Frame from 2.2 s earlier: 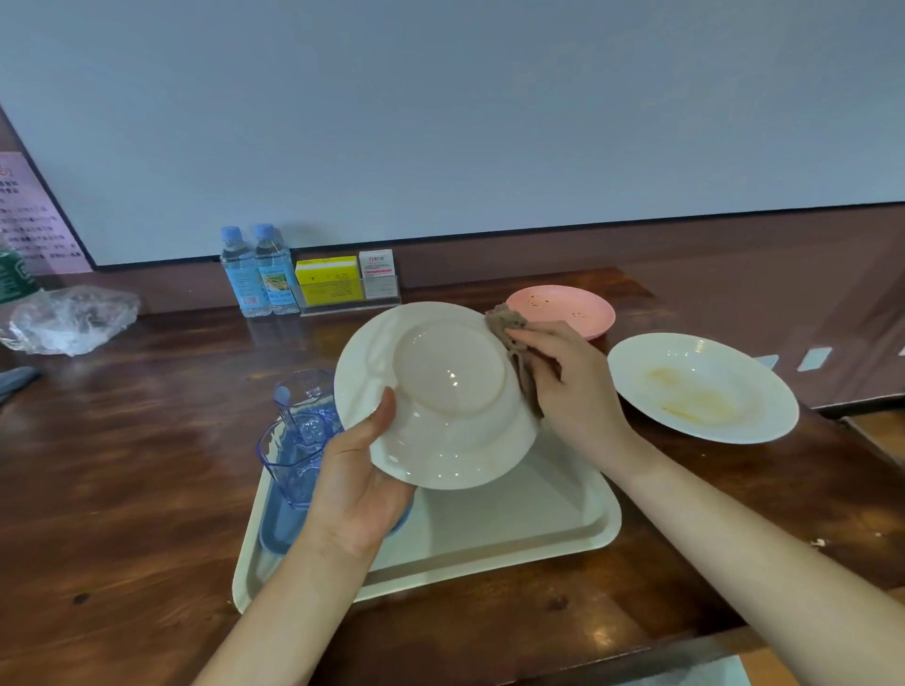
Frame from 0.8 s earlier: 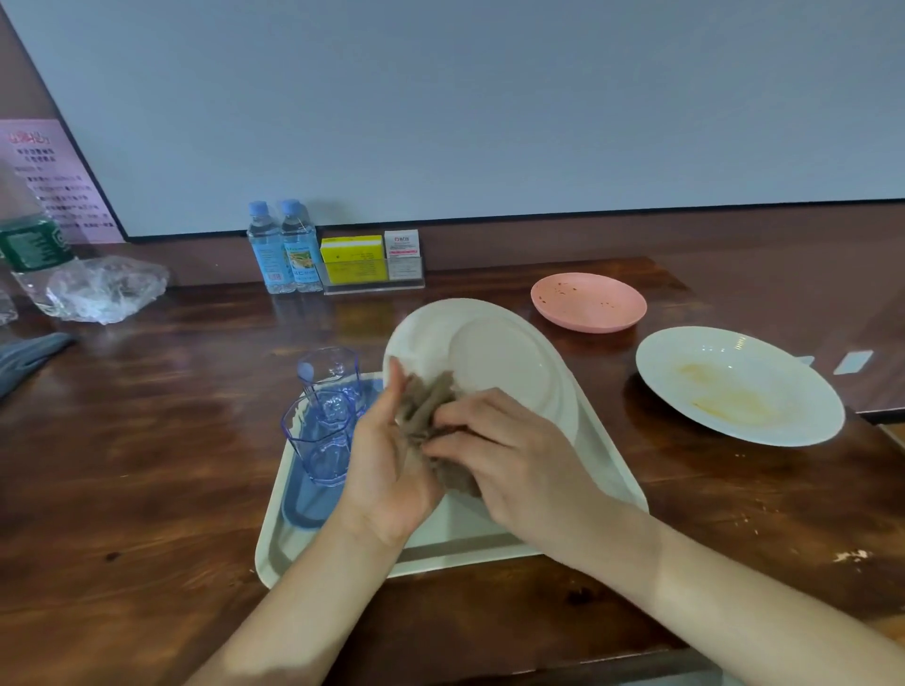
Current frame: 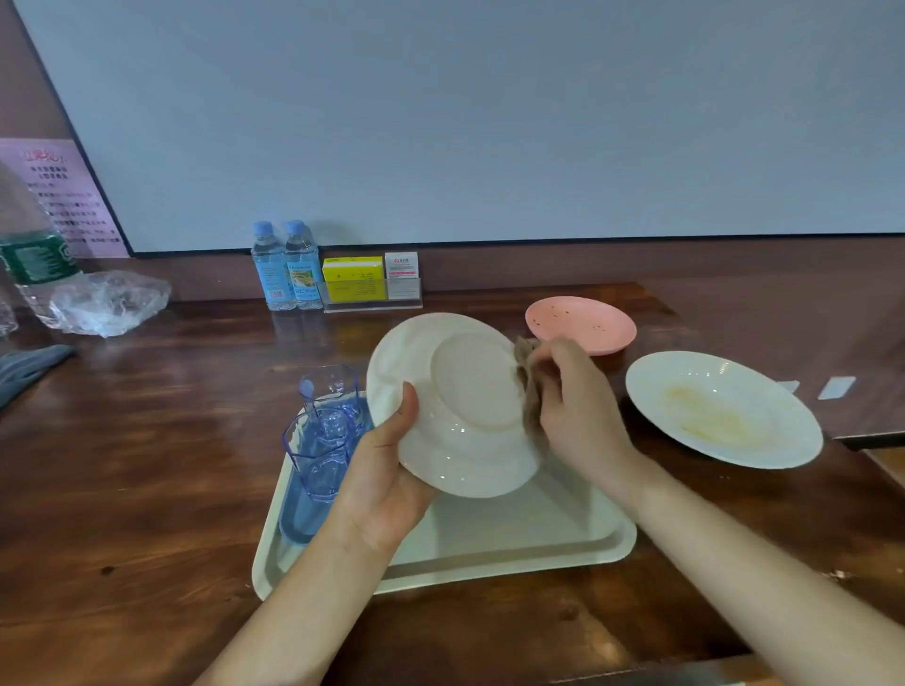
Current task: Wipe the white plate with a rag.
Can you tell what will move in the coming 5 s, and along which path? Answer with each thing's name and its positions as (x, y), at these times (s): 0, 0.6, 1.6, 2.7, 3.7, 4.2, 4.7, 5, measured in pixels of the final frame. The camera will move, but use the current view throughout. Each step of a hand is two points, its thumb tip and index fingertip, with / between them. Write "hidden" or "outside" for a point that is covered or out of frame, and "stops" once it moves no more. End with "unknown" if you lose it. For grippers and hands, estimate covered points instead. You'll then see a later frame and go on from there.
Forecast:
white plate: (457, 405) (444, 385) (502, 460) (500, 491) stops
white plate: (723, 409) (723, 409) (723, 409) (723, 409) (723, 409) (692, 403) (679, 404) (586, 432)
brown rag: (530, 382) (485, 415) (576, 418) (656, 404) (675, 447) (765, 423) (773, 419) (697, 373)
left hand: (420, 389)/(448, 379) (429, 366)/(468, 360) (531, 543)/(541, 465) (672, 340)/(672, 363) (691, 370)/(685, 382) (677, 419)/(641, 404) (640, 380)/(635, 379) (533, 339)/(560, 349)
right hand: (544, 377)/(531, 375) (494, 416)/(482, 415) (587, 393)/(571, 386) (692, 365)/(691, 358) (694, 403)/(680, 408) (804, 405)/(783, 392) (817, 411)/(803, 389) (726, 362)/(723, 334)

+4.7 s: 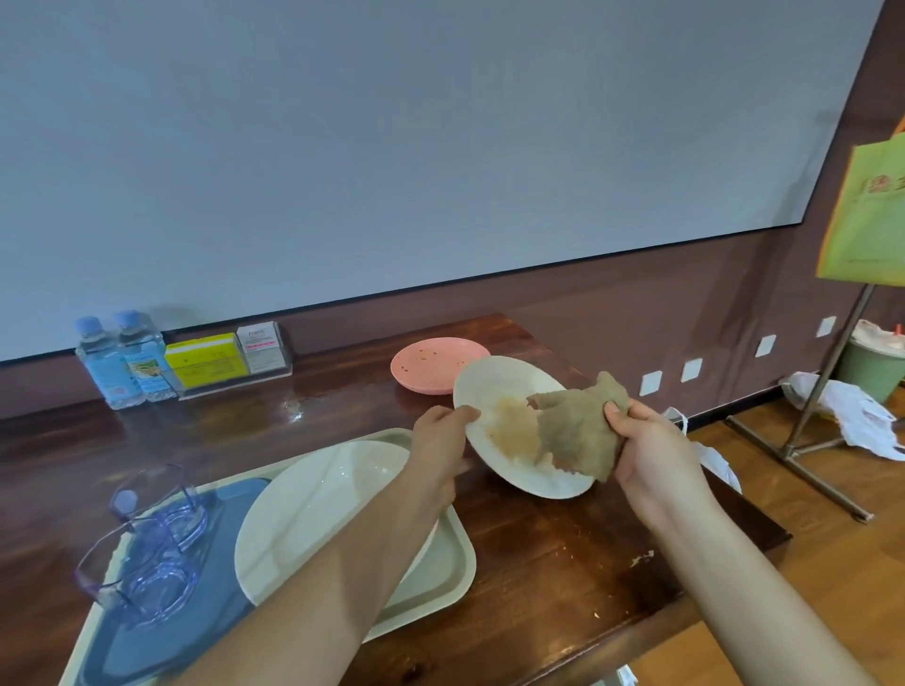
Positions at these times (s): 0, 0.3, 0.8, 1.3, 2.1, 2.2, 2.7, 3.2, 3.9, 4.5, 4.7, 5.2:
white plate: (522, 426) (417, 479) (335, 472) (322, 468) (297, 469) (304, 468) (297, 470) (311, 468) (307, 480) (306, 476) (311, 476) (297, 476)
brown rag: (578, 427) (495, 404) (298, 433) (321, 415) (266, 484) (243, 489) (307, 514) (312, 523) (352, 489) (335, 449) (308, 525) (337, 461)
left hand: (473, 414)/(471, 413) (346, 403)/(374, 406) (250, 425)/(292, 433) (227, 433)/(273, 428) (199, 443)/(246, 437) (200, 445)/(248, 438) (195, 448)/(242, 442) (201, 450)/(255, 447) (208, 445)/(251, 448) (203, 452)/(254, 445) (211, 451)/(261, 446) (201, 451)/(244, 442)
right hand: (607, 414)/(594, 396) (513, 391)/(509, 366) (299, 436)/(296, 419) (342, 418)/(323, 416) (273, 479)/(262, 473) (245, 489)/(232, 479) (323, 518)/(310, 517) (327, 522)/(312, 536) (374, 479)/(353, 480) (347, 434)/(334, 435) (319, 517)/(309, 516) (345, 455)/(335, 456)

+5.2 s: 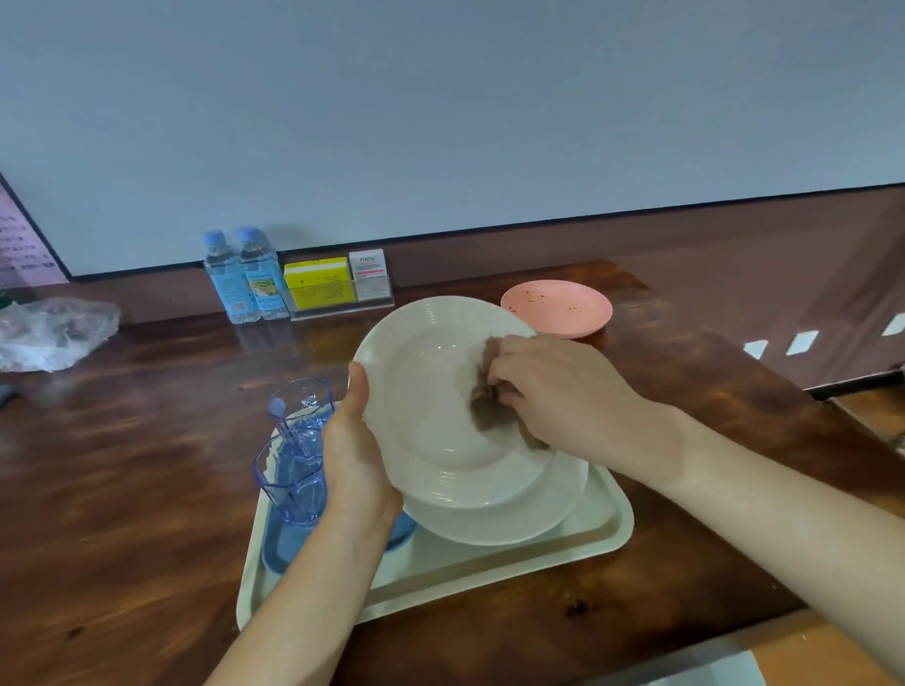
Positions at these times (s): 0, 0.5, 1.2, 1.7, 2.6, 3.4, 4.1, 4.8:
white plate: (457, 402) (479, 399) (487, 412) (477, 398) (453, 391) (469, 399) (461, 392) (497, 404)
brown rag: (489, 392) (408, 462) (402, 366) (418, 342) (531, 395) (519, 399) (477, 476) (419, 462)
left hand: (361, 365)/(394, 362) (369, 360)/(409, 396) (353, 343)/(415, 354) (362, 349)/(408, 364) (357, 357)/(388, 361) (377, 360)/(413, 371) (363, 354)/(392, 356) (386, 362)/(430, 401)
right hand: (499, 387)/(485, 387) (416, 447)/(388, 453) (415, 348)/(391, 347) (434, 332)/(411, 333) (546, 383)/(527, 381) (541, 405)/(521, 404) (497, 481)/(475, 484) (434, 448)/(404, 445)

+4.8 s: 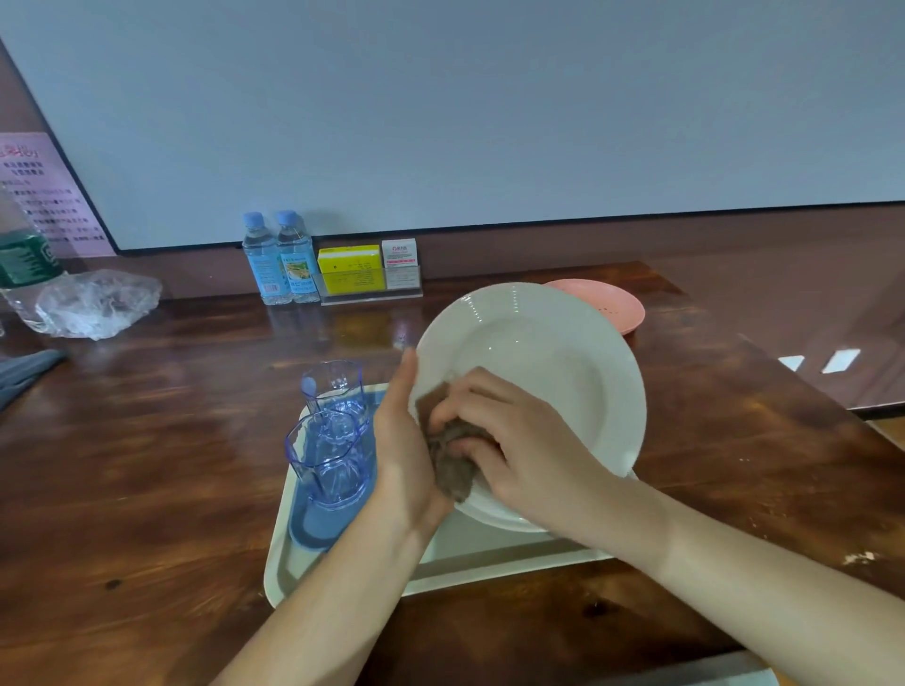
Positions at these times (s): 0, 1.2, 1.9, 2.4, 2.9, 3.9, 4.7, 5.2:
white plate: (529, 397) (483, 381) (515, 388) (520, 367) (498, 344) (503, 324) (484, 386) (482, 366)
brown rag: (448, 450) (517, 393) (511, 471) (518, 463) (536, 424) (598, 383) (473, 350) (482, 314)
left hand: (421, 349)/(462, 390) (386, 339)/(419, 334) (416, 328)/(452, 339) (410, 307)/(481, 321) (380, 302)/(435, 293) (422, 320)/(470, 317) (457, 353)/(484, 347) (424, 338)/(477, 336)
right hand: (464, 437)/(435, 432) (537, 395)/(516, 379) (517, 474)/(499, 476) (550, 469)/(517, 464) (559, 434)/(536, 429) (588, 342)/(581, 341) (500, 368)/(478, 360) (519, 312)/(492, 293)

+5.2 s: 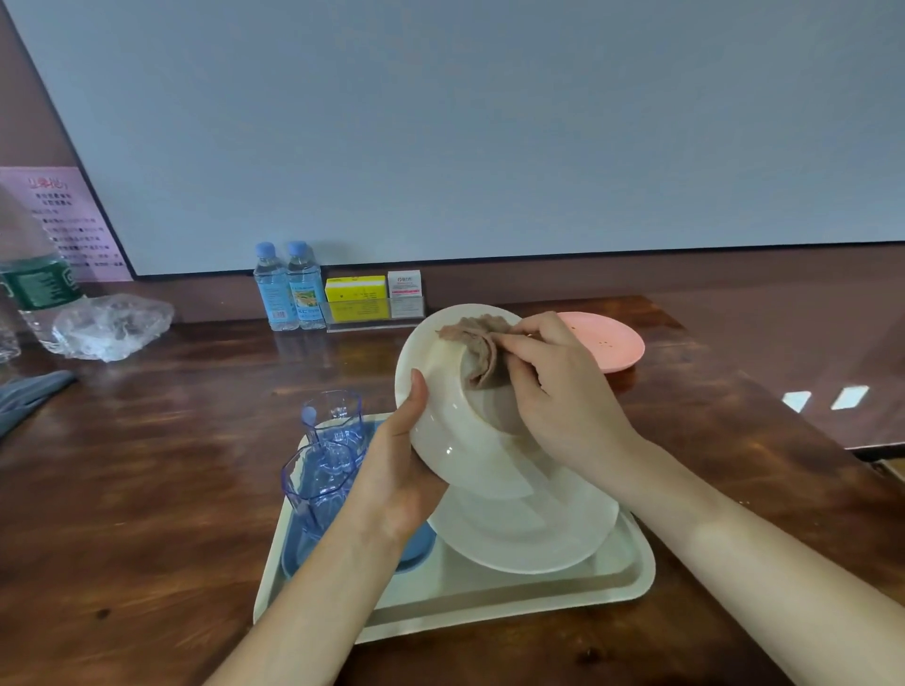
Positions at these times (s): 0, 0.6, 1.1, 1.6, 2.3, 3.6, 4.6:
white plate: (478, 402) (508, 426) (480, 414) (473, 410) (488, 414) (471, 401) (492, 417)
brown rag: (479, 351) (493, 380) (479, 399) (498, 386) (513, 362) (480, 424) (456, 445)
left hand: (422, 372)/(473, 372) (454, 394)/(493, 386) (426, 386)/(478, 386) (424, 387)/(473, 385) (430, 390)/(473, 396) (409, 382)/(467, 385) (388, 383)/(482, 396)
right hand: (515, 349)/(490, 330) (509, 370)/(489, 370) (503, 429)/(467, 409) (522, 427)/(489, 405) (551, 402)/(519, 364) (508, 434)/(481, 424) (489, 472)/(442, 447)

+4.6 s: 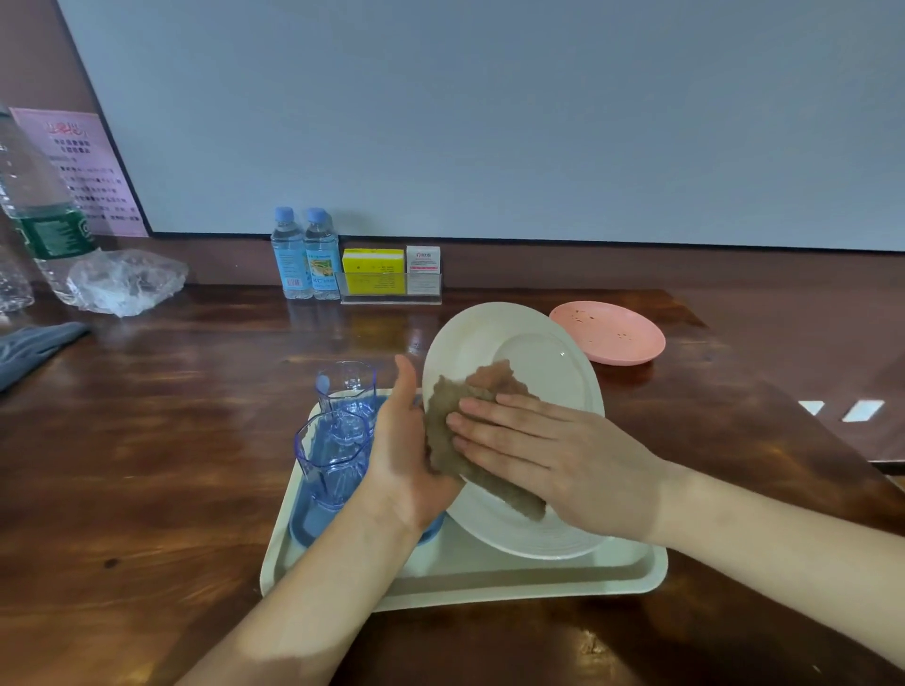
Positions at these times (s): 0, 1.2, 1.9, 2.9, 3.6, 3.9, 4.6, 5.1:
white plate: (512, 399) (522, 398) (519, 392) (492, 369) (483, 367) (500, 374) (491, 375) (524, 389)
brown rag: (474, 424) (443, 362) (453, 337) (538, 300) (564, 364) (570, 325) (551, 431) (418, 374)
left hand: (408, 356)/(503, 378) (498, 426)/(498, 387) (489, 419)/(492, 374) (464, 364)/(475, 346) (474, 369)/(475, 347) (484, 378)/(484, 355) (456, 369)/(485, 356) (403, 338)/(470, 343)
right hand: (507, 454)/(460, 426) (441, 381)/(431, 389) (454, 391)/(425, 381) (570, 321)/(552, 285) (570, 408)/(572, 356) (599, 358)/(577, 318) (567, 444)/(550, 433) (437, 376)/(422, 362)

